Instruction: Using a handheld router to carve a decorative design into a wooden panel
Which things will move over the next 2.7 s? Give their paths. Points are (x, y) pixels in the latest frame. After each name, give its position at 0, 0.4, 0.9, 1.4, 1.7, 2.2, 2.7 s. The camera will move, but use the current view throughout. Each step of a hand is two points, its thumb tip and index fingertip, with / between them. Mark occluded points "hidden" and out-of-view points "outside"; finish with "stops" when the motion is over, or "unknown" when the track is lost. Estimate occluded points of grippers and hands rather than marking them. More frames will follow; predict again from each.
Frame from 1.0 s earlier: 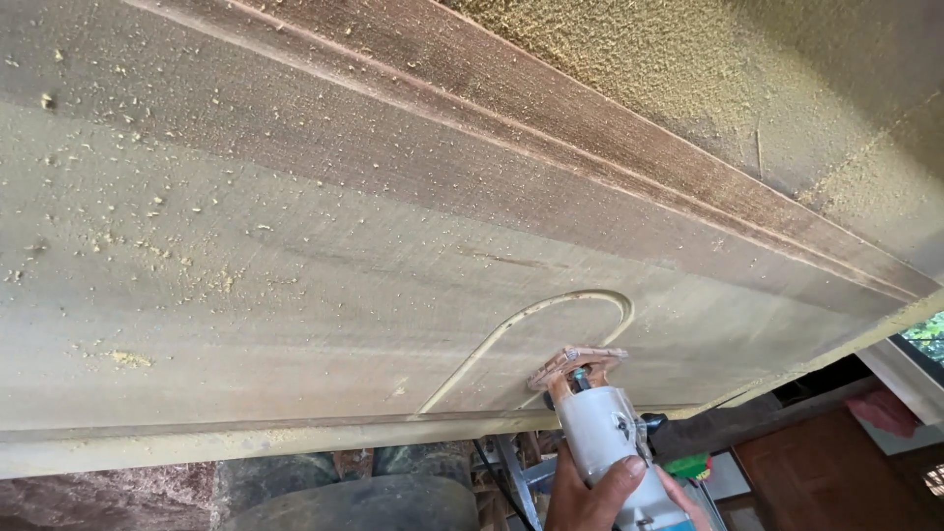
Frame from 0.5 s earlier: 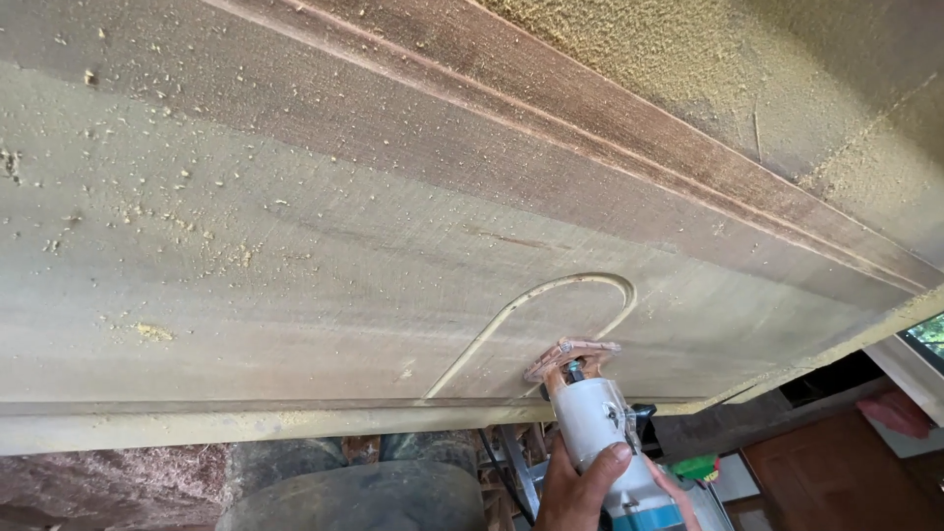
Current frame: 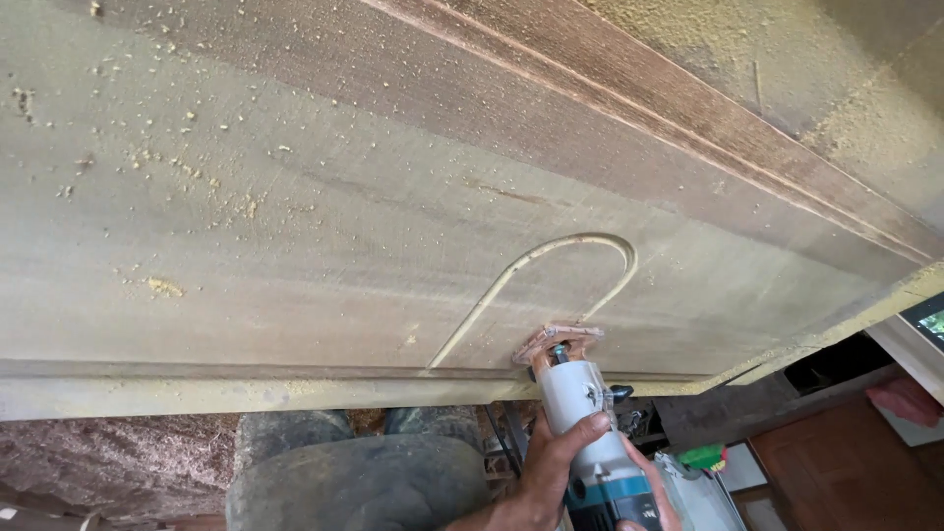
silver and teal handheld router: (581, 417) outside outside outside outside outside outside
left hand: (603, 417)/(584, 399) outside outside outside outside outside outside
right hand: (628, 514)/(618, 440) outside outside outside outside outside outside

